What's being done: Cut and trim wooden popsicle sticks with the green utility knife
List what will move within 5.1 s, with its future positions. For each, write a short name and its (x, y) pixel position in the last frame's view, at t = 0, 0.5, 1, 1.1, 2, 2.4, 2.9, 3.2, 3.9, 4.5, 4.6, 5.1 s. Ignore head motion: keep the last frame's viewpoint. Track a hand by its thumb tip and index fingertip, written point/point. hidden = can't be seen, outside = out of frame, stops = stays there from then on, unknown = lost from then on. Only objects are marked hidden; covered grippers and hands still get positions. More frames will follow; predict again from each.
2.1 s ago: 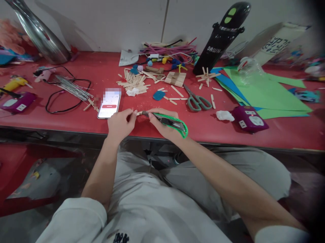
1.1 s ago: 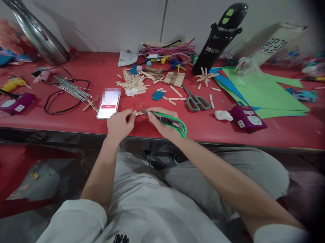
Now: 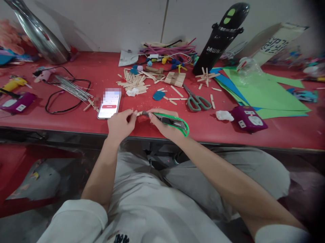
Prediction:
left hand: (135, 113)/(132, 119) (135, 112)/(132, 119) (135, 112)/(132, 120) (135, 112)/(132, 119) (135, 112)/(133, 119) (135, 113)/(133, 119) (135, 113)/(133, 119) (135, 112)/(132, 120) (135, 112)/(132, 119) (135, 113)/(132, 119) (135, 113)/(133, 119) (135, 115)/(137, 114)

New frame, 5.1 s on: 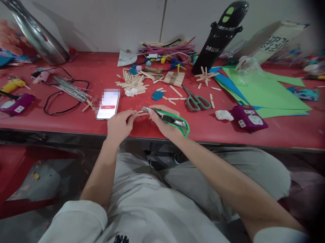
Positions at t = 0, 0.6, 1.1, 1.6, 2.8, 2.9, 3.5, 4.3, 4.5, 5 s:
green utility knife: (169, 118) (168, 117) (169, 117) (169, 117) (171, 119) (171, 119) (172, 119) (176, 110) stops
wooden popsicle stick: (142, 114) (142, 115) (143, 115) (142, 115) (142, 116) (142, 117) (143, 118) stops
right hand: (150, 111)/(149, 109) (149, 110)/(149, 110) (150, 110)/(149, 109) (150, 110)/(149, 110) (151, 113)/(150, 115) (151, 113)/(150, 115) (152, 113)/(150, 116) (158, 109)/(156, 111) stops

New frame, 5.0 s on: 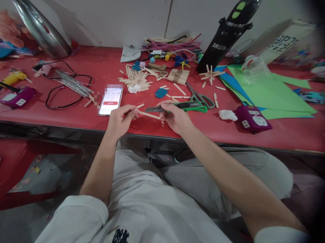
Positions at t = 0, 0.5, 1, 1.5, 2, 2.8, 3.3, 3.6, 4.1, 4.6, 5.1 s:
green utility knife: (178, 107) (177, 107) (176, 107) (176, 107) (176, 107) (178, 107) (173, 113) (173, 113) (171, 116) (169, 117) (167, 120)
wooden popsicle stick: (148, 115) (148, 114) (148, 115) (148, 115) (148, 116) (143, 112) (144, 113) (144, 112) (142, 114) stops
left hand: (138, 109)/(138, 113) (137, 109)/(138, 112) (136, 111)/(138, 115) (135, 113)/(138, 117) (135, 113)/(138, 117) (136, 112)/(132, 120) (137, 109)/(130, 119) (140, 110)/(140, 113) stops
right hand: (161, 104)/(158, 106) (160, 104)/(158, 107) (157, 104)/(157, 107) (157, 104)/(157, 107) (157, 104)/(157, 107) (160, 101)/(159, 105) (153, 106)/(153, 108) (154, 106)/(153, 108) (151, 110)/(150, 111) (151, 112)/(149, 112) (149, 115)/(148, 117)

